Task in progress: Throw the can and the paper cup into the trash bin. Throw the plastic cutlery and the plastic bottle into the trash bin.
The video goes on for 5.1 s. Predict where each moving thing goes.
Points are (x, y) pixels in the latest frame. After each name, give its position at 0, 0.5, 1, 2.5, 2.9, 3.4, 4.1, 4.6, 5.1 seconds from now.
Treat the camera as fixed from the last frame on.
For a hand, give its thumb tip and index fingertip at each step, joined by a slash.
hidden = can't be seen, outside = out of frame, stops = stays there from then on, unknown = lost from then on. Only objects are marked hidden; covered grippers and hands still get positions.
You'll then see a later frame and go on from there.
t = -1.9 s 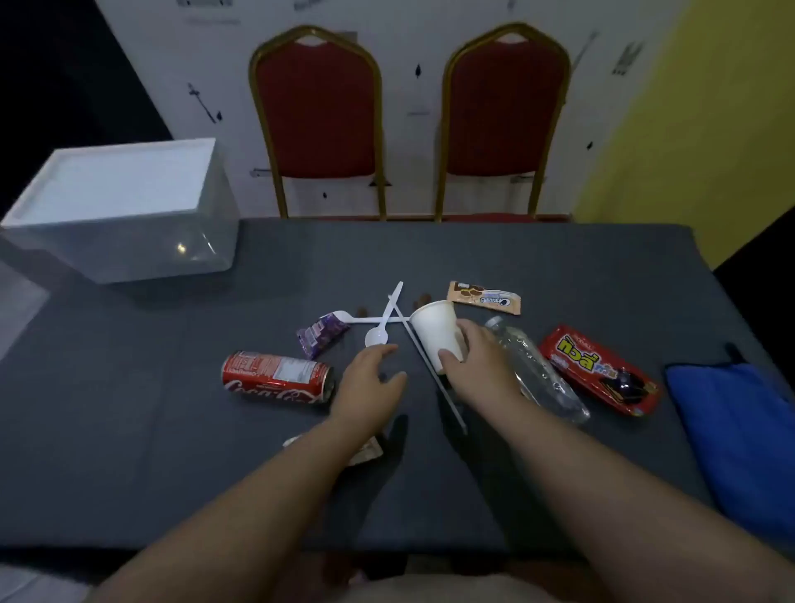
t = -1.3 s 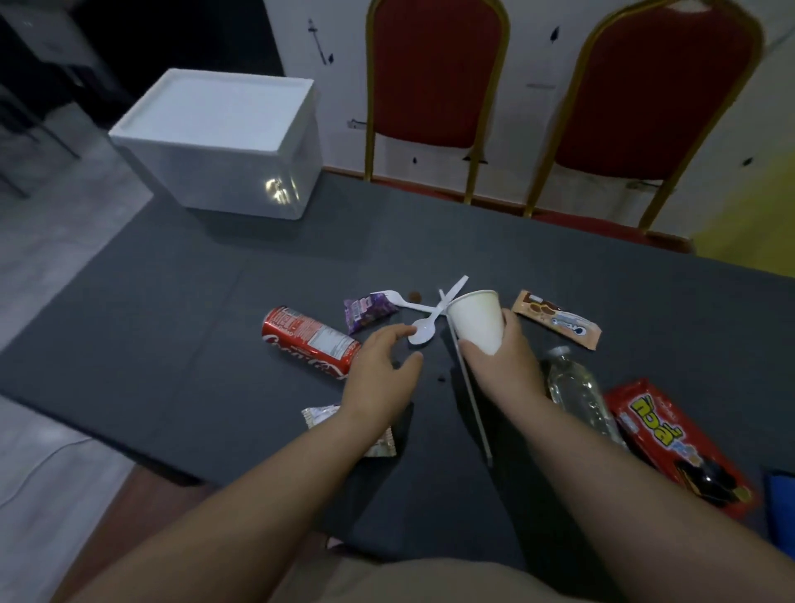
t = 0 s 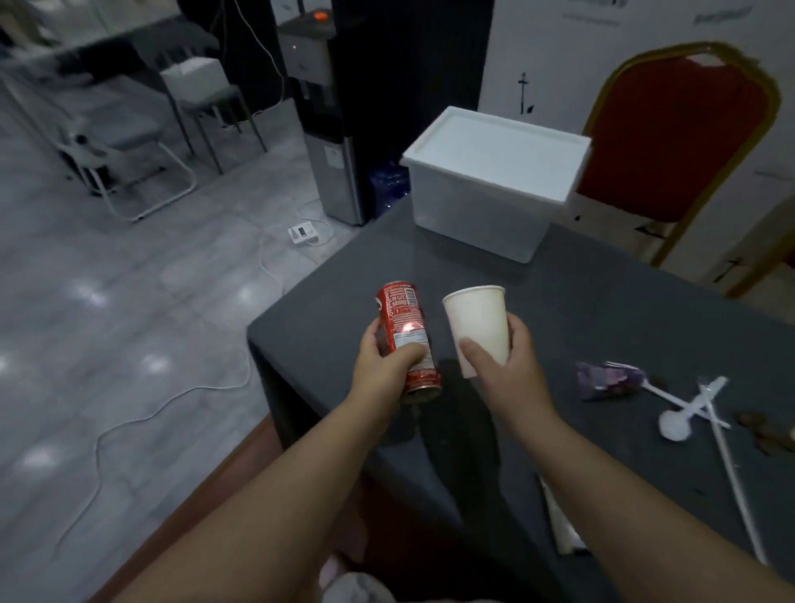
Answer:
red Coca-Cola can: (407, 338) (250, 281) (245, 243) hidden hidden hidden hidden hidden hidden
white paper cup: (477, 326) (314, 270) (286, 236) hidden hidden hidden hidden hidden hidden
wrapped drinking straw: (733, 472) (733, 472) (733, 472) (733, 472) (733, 472) (733, 472) (733, 472) (710, 431) (733, 432)
left hand: (423, 347)/(385, 316) (258, 290)/(239, 271) (251, 247)/(241, 232) (323, 218)/(338, 207) (407, 280)/(432, 263) (572, 398)/(590, 375) (664, 408)/(679, 383) (692, 414)/(690, 389) (672, 413)/(684, 398)
right hand: (465, 338)/(496, 307) (300, 271)/(333, 259) (274, 230)/(300, 233) (327, 223)/(347, 219) (422, 306)/(444, 305) (634, 460)/(655, 453) (736, 479)/(751, 473) (725, 444)/(733, 440) (750, 455)/(741, 450)

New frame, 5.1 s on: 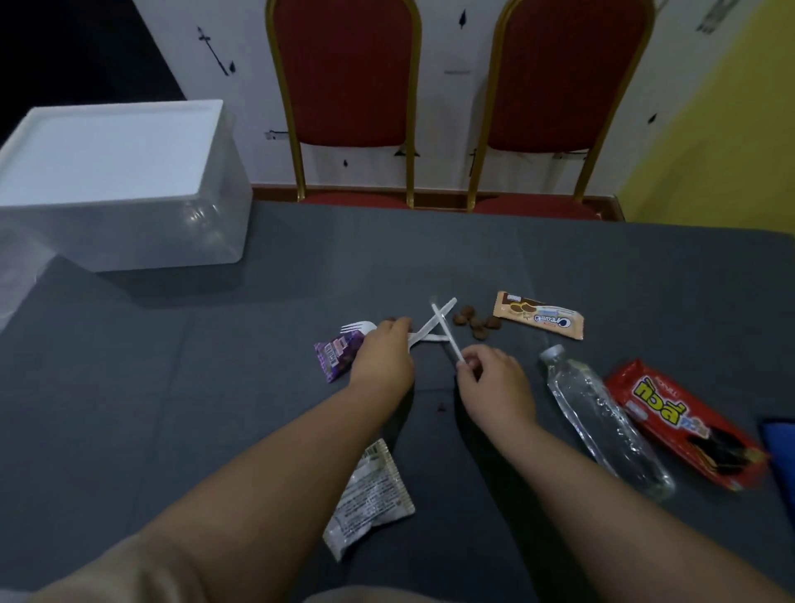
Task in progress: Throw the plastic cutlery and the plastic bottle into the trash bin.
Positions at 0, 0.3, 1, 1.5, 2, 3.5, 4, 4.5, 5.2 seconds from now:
white plastic spoon and fork: (420, 332) (403, 336) (418, 348) (434, 299) (383, 346) (501, 382) (323, 393) outside outside
wrapped drinking straw: (452, 341) (451, 341) (477, 387) (488, 399) (414, 381) (505, 437) (350, 442) outside outside
clear plastic bottle: (606, 421) (606, 421) (606, 421) (606, 421) (606, 421) (578, 389) (427, 386) outside outside
left hand: (404, 351)/(413, 330) (378, 342)/(394, 317) (402, 344)/(404, 329) (423, 311)/(415, 312) (393, 329)/(403, 325) (509, 357)/(521, 371) (315, 382)/(328, 375) outside outside
right hand: (462, 357)/(460, 354) (461, 358)/(457, 355) (471, 365)/(464, 364) (487, 362)/(478, 359) (416, 344)/(405, 333) (572, 411)/(599, 379) (409, 372)/(413, 389) outside outside

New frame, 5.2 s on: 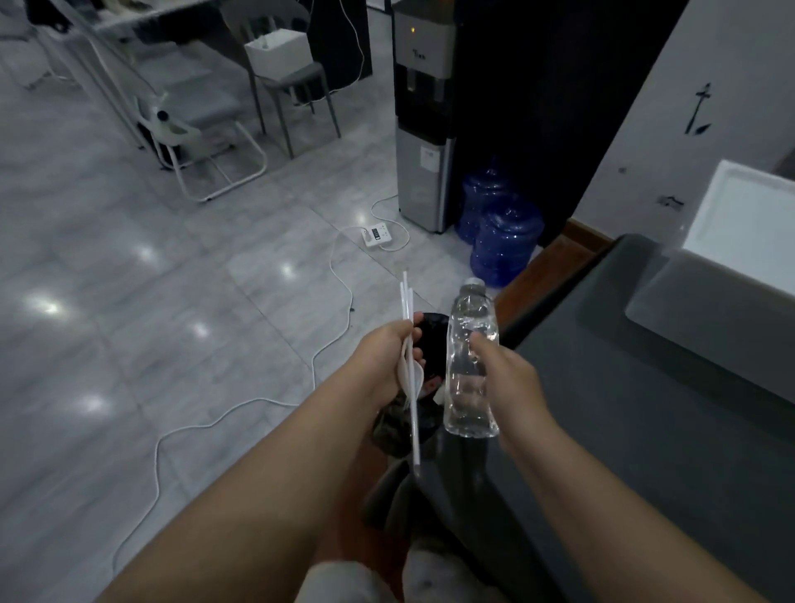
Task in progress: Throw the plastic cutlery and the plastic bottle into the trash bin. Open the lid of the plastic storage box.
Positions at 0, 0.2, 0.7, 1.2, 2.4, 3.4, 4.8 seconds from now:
white plastic spoon and fork: (409, 348) (397, 320) (390, 344) (408, 366) hidden hidden hidden
wrapped drinking straw: (412, 379) (398, 351) (382, 369) (419, 365) (429, 317) hidden hidden
clear plastic bottle: (471, 361) (444, 321) (422, 352) (418, 388) hidden hidden hidden
clear plastic storage box: (720, 305) (720, 305) (720, 305) (720, 305) (720, 305) (720, 305) (734, 536)
white box lid: (748, 224) (748, 224) (748, 224) (748, 224) (748, 224) (748, 224) outside
left hand: (410, 326)/(426, 320) (405, 300)/(414, 306) (402, 333)/(398, 338) (407, 366)/(407, 374) (404, 337)/(402, 338) (701, 275)/(659, 267) (640, 456)/(655, 409)
right hand: (465, 333)/(455, 347) (445, 302)/(435, 316) (427, 340)/(420, 352) (422, 383)/(416, 385) (441, 357)/(443, 368) outside outside

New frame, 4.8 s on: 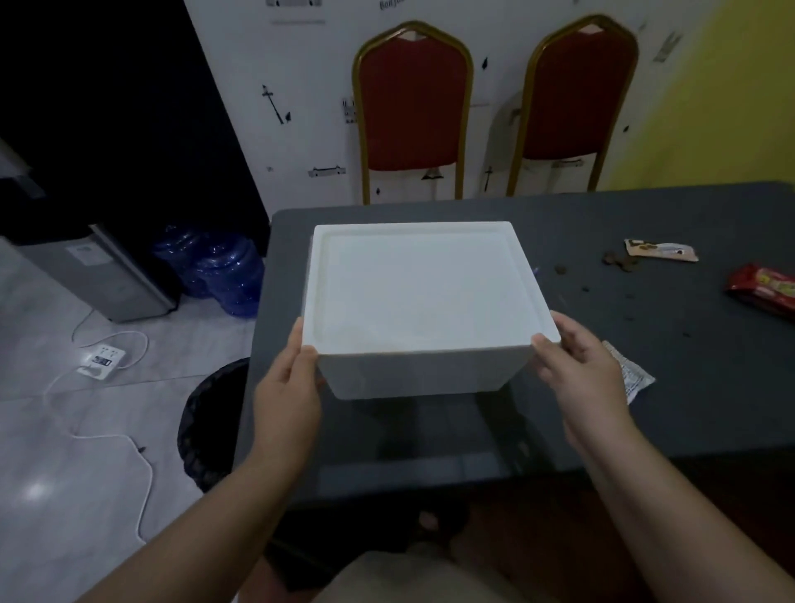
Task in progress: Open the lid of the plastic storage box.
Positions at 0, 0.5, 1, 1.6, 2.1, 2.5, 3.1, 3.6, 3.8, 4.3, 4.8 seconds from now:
clear plastic storage box: (425, 336) (437, 354) (451, 344) (455, 343) (452, 342) (430, 342) (435, 343) (421, 358) (425, 362) (427, 348) (406, 331)
white box lid: (422, 286) (434, 313) (441, 315) (446, 313) (446, 308) (480, 262) (437, 126) (415, 221) (414, 238) (411, 244) (407, 244)
left hand: (307, 344)/(300, 312) (318, 384)/(313, 352) (320, 325)/(337, 329) (331, 326)/(343, 317) (318, 330)/(330, 314) (336, 325)/(318, 292) (334, 248)/(348, 251) (333, 254)/(347, 261) (333, 254)/(349, 261) (331, 251)/(347, 259) (427, 234)/(421, 221)
right hand: (534, 335)/(537, 309) (545, 362)/(550, 335) (311, 386)/(333, 303) (321, 392)/(328, 325) (316, 388)/(344, 349) (341, 250)/(353, 225) (505, 22)/(506, 49) (483, 219)/(476, 218) (481, 242)/(476, 242) (485, 223)/(478, 227) (590, 243)/(585, 237)

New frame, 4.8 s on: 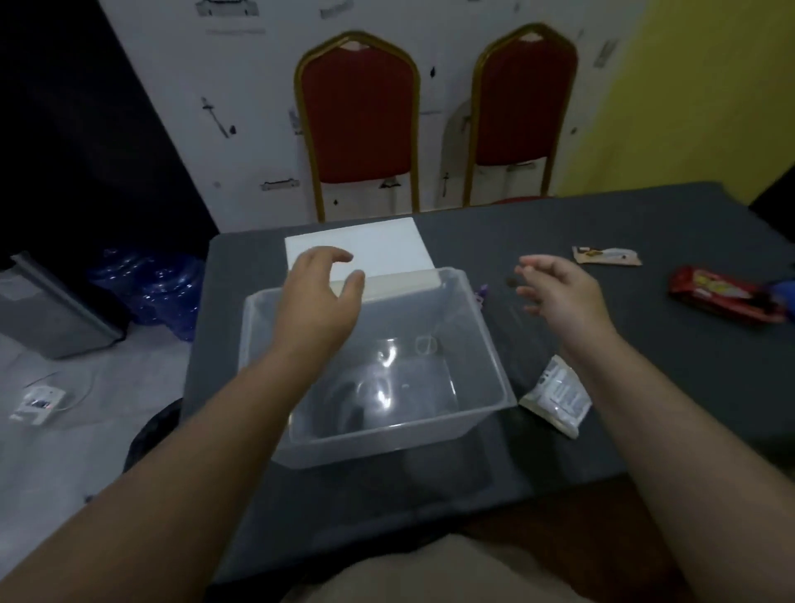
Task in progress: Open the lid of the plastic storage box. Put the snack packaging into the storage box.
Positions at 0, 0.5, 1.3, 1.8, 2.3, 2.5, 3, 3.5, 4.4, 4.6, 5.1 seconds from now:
red snack pack: (725, 295) (725, 295) (722, 290) (682, 252) (526, 214) (429, 257) (307, 392) (314, 395) stops
white chocolate pie packet: (558, 397) (558, 397) (558, 397) (558, 397) (558, 397) (558, 397) (558, 397) (558, 397) (558, 397) (558, 397) (558, 363)
left hand: (353, 268)/(348, 253) (609, 292)/(605, 274) (704, 280)/(685, 270) (661, 243)/(639, 249) (507, 221)/(488, 245) (375, 229)/(365, 248) (252, 328)/(244, 292) (254, 329)/(254, 290) (583, 307)/(570, 265) (615, 366)/(580, 317) (574, 367)/(546, 339)
right hand: (524, 265)/(518, 259) (708, 304)/(698, 296) (740, 297)/(764, 287) (711, 246)/(716, 238) (518, 199)/(540, 175) (417, 243)/(440, 224) (300, 386)/(312, 384) (306, 386)/(328, 382) (611, 288)/(602, 284) (623, 291)/(614, 291) (593, 304)/(584, 303)

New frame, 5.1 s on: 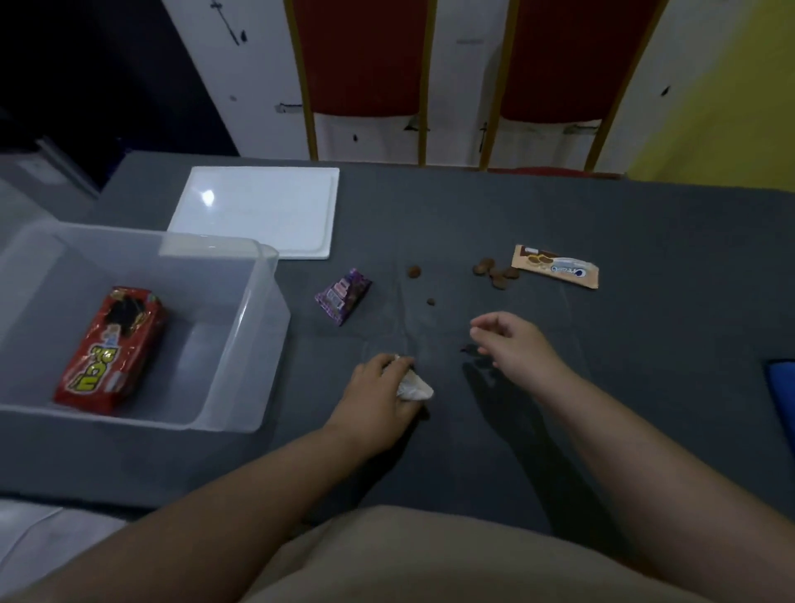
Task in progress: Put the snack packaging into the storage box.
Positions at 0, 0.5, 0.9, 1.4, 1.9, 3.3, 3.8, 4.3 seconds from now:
white chocolate pie packet: (411, 384) (346, 340) (347, 324) (149, 238) (200, 315) (196, 326) stops
small purple snack packet: (343, 296) (343, 296) (292, 274) (184, 226) (211, 312) (206, 333) stops
left hand: (420, 395)/(412, 351) (314, 310)/(351, 311) (347, 298)/(367, 296) (144, 214)/(168, 223) (186, 299)/(202, 309) (175, 297)/(188, 291) (386, 202)/(394, 197) (524, 262)/(523, 243)
right hand: (473, 326)/(467, 322) (343, 303)/(332, 253) (358, 287)/(357, 284) (203, 205)/(171, 225) (223, 307)/(212, 310) (199, 259)/(212, 257) (444, 216)/(434, 208) (575, 265)/(578, 246)

